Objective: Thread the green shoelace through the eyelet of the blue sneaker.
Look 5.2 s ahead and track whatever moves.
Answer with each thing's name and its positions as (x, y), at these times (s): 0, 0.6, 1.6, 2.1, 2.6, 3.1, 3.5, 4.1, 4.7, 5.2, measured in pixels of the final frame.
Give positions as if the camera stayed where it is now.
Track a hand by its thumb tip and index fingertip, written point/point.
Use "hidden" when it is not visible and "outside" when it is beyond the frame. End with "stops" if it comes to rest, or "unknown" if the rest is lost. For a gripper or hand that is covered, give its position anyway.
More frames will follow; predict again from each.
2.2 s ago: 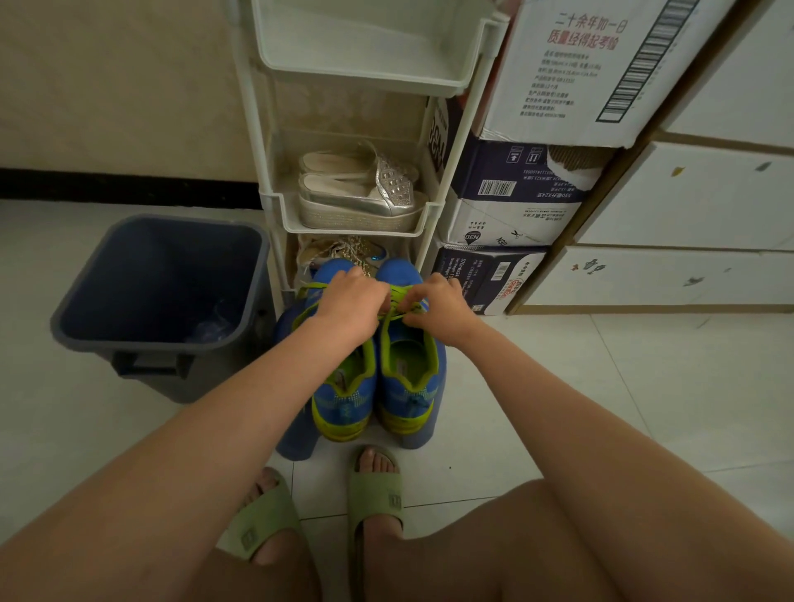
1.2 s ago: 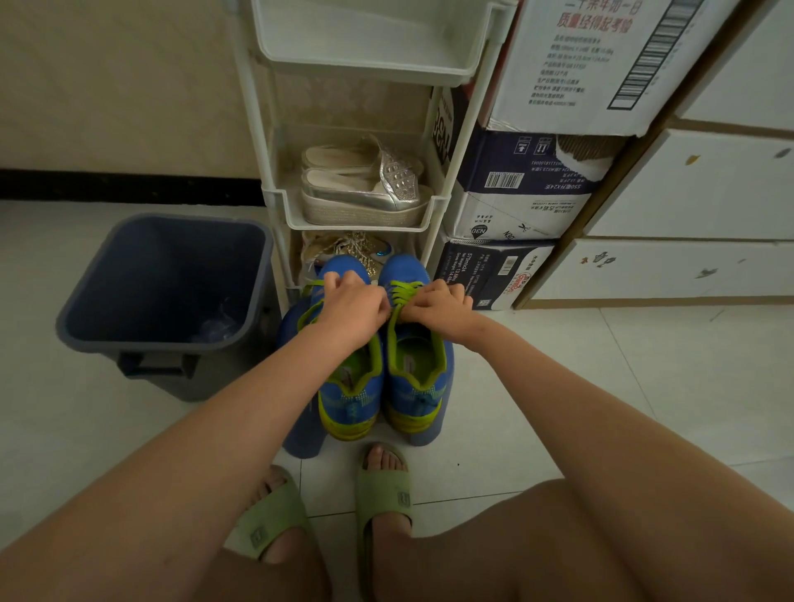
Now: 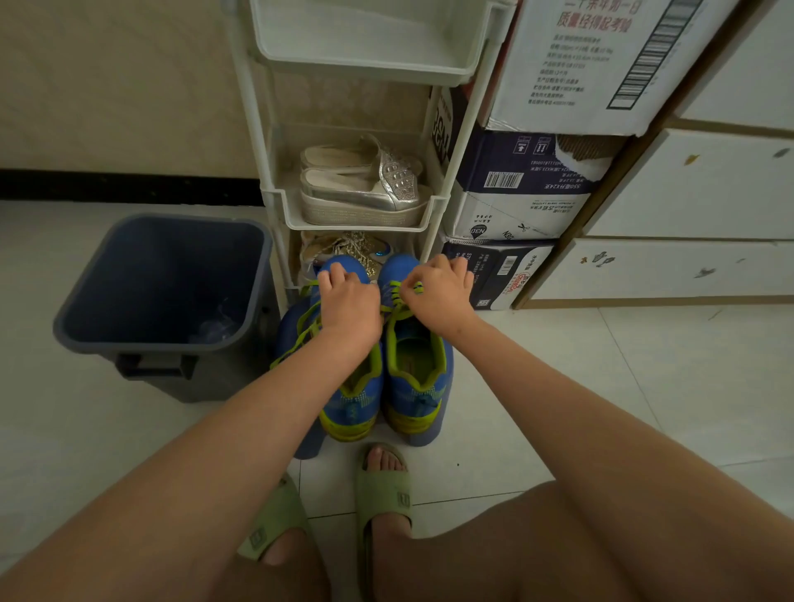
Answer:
green shoelace: (397, 302) (395, 301) (408, 291) (407, 296) (396, 302) (416, 299) (419, 300) (419, 297) (422, 297) (413, 304)
left hand: (376, 298)/(368, 294) (368, 276)/(378, 278) (417, 253)/(431, 243) (388, 264)/(397, 241) (422, 258)/(432, 269) (411, 304)/(413, 311) (419, 307)/(422, 310) (428, 307)/(430, 308) (426, 298)/(421, 297) (350, 293)/(368, 289)
right hand: (406, 281)/(407, 282) (377, 287)/(380, 296) (427, 234)/(407, 265) (422, 268)/(410, 259) (405, 287)/(391, 283) (430, 323)/(442, 330) (450, 326)/(443, 329) (446, 325)/(440, 326) (442, 311)/(441, 317) (462, 276)/(457, 304)

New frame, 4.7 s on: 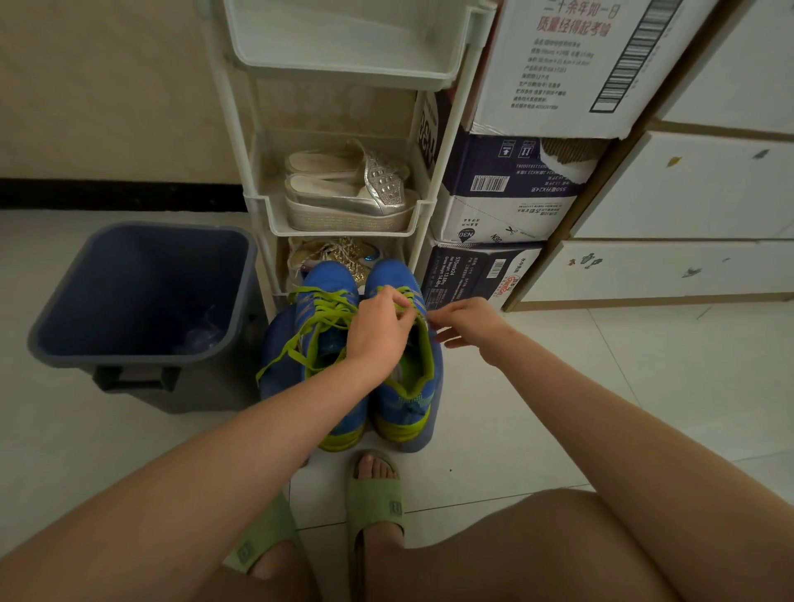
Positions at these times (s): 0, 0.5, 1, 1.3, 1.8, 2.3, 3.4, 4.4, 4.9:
left hand: (413, 304)/(408, 302) (336, 300)/(354, 295) (367, 314)/(371, 317) (378, 312)/(378, 310) (388, 304)/(389, 300) (397, 302)/(396, 303) (394, 308)/(389, 301) (399, 307)/(397, 308) (386, 306)/(394, 292)
right hand: (430, 316)/(429, 323) (448, 281)/(444, 309) (490, 313)/(493, 318) (430, 320)/(425, 320) (429, 325)/(426, 327) (422, 318)/(430, 333) (422, 320)/(424, 328) (420, 321)/(427, 332) (418, 322)/(426, 334)

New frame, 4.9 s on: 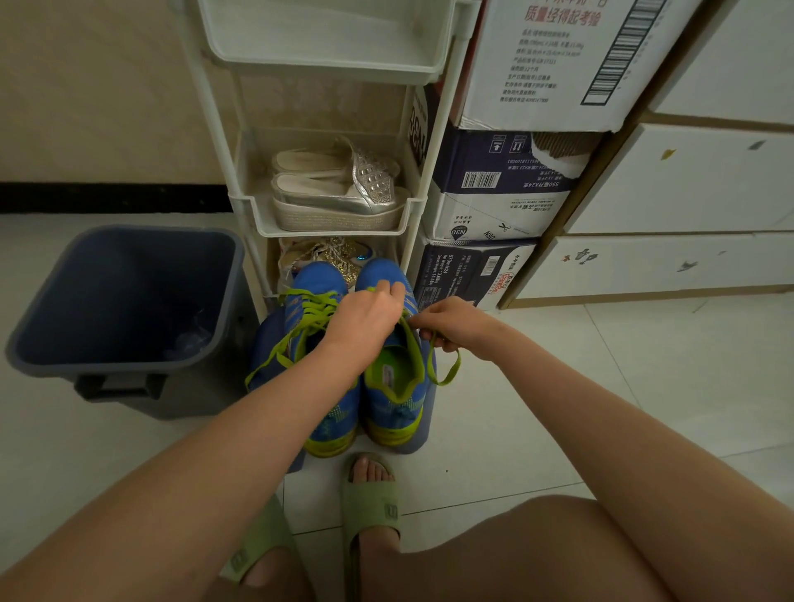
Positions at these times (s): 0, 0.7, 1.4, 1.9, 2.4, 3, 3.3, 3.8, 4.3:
green shoelace: (406, 315) (391, 309) (389, 308) (385, 307) stops
left hand: (375, 308)/(384, 293) (380, 301)/(369, 310) (354, 309)/(342, 314) (352, 306)/(346, 319) (347, 302)/(347, 314) (363, 312)/(363, 311) (366, 315)/(368, 306) (366, 310)/(367, 314) (357, 306)/(354, 317)
right hand: (408, 323)/(416, 335) (411, 322)/(418, 334) (415, 309)/(412, 316) (402, 315)/(401, 314) (399, 313)/(396, 323) (400, 319)/(397, 314) (402, 316)/(397, 310) (396, 308)/(388, 310) (396, 314)/(385, 312)

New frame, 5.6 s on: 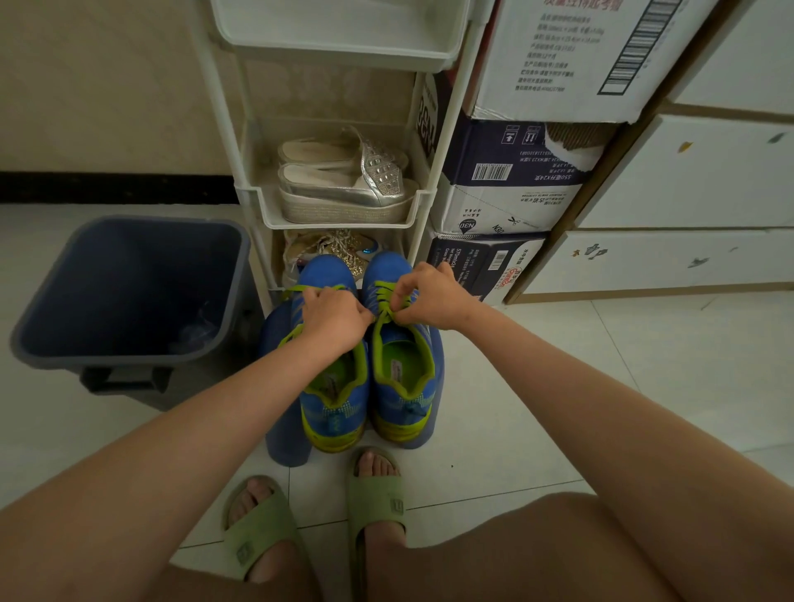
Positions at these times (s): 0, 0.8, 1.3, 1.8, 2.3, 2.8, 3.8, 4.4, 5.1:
green shoelace: (386, 303) (386, 301) (388, 300) (389, 303) (396, 303) (402, 307) (391, 306) stops
left hand: (368, 306)/(366, 323) (362, 305)/(357, 331) (368, 307)/(367, 326) (365, 310)/(344, 302) (372, 299)/(372, 305) (400, 303)/(395, 298) (375, 273)/(375, 275) (376, 322)/(378, 314) (374, 310)/(369, 314)
right hand: (394, 317)/(392, 308) (394, 309)/(392, 304) (390, 314)/(388, 315) (397, 304)/(396, 298) (409, 310)/(409, 308) (408, 311)/(408, 308) (398, 301)/(396, 306) (394, 317)/(386, 312) (382, 325)/(385, 312)

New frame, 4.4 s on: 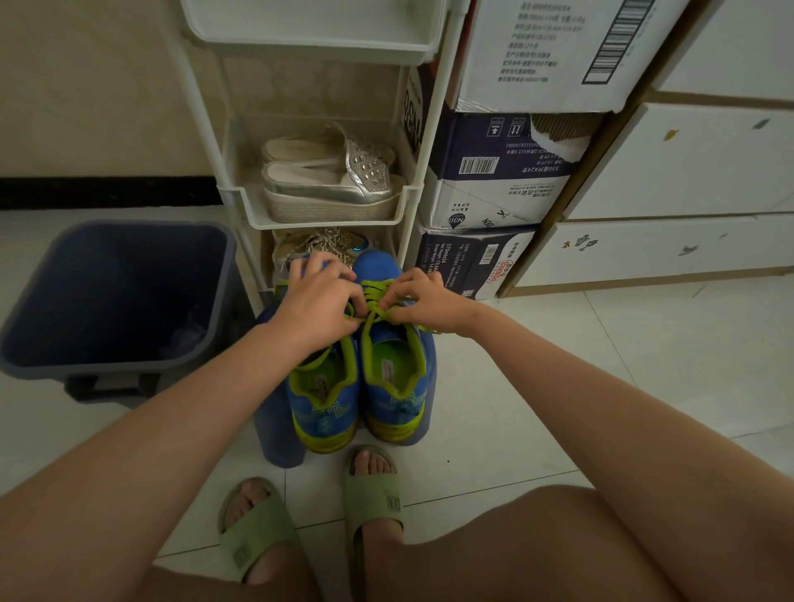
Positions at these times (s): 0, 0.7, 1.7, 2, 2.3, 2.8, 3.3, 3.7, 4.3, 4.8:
green shoelace: (375, 303) (376, 301) (373, 298) (383, 301) (383, 301) (380, 298) (378, 265) (379, 258) (379, 263) (381, 300)
left hand: (364, 320)/(367, 313) (363, 309)/(358, 313) (365, 304)/(344, 316) (362, 304)/(359, 304) (359, 314)/(357, 308) (369, 212)/(376, 234) (369, 127)/(398, 131) (397, 138)/(407, 105) (380, 147)/(357, 75) (349, 284)/(373, 277)
right hand: (382, 315)/(375, 310) (371, 323)/(374, 311) (365, 319)/(373, 312) (387, 298)/(388, 299) (407, 313)/(414, 317) (433, 190)/(415, 178) (390, 104)/(364, 96) (404, 108)/(378, 86) (416, 109)/(396, 86) (368, 271)/(378, 286)

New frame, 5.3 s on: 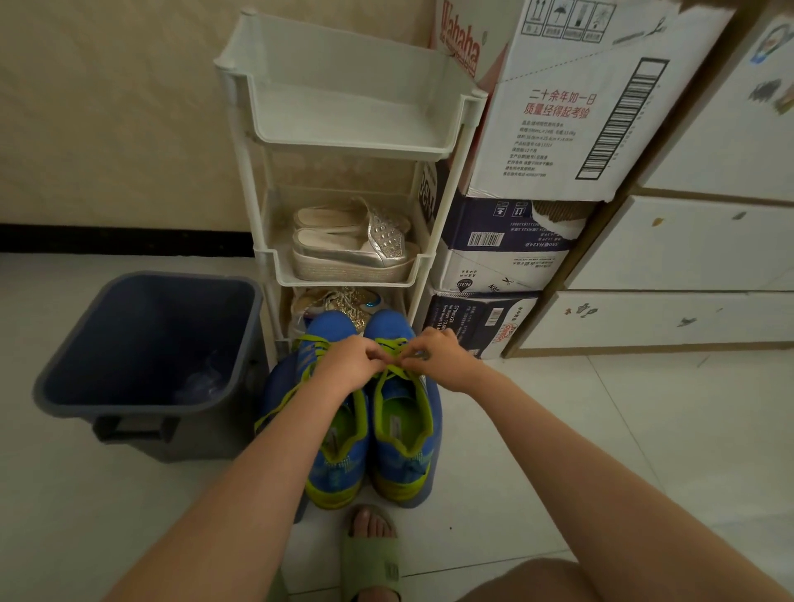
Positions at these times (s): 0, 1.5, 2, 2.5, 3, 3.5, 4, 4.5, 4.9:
left hand: (387, 359)/(392, 359) (391, 354)/(391, 355) (367, 353)/(364, 366) (385, 348)/(380, 352) (385, 340)/(391, 341) (383, 341)/(385, 343) (379, 342)/(382, 347) (364, 332)/(373, 335) (375, 333)/(383, 333)
right hand: (399, 359)/(394, 360) (405, 354)/(400, 353) (405, 354)/(400, 355) (412, 347)/(407, 342) (395, 353)/(395, 351) (404, 346)/(405, 357) (405, 344)/(401, 342) (410, 337)/(406, 331) (396, 338)/(399, 340)

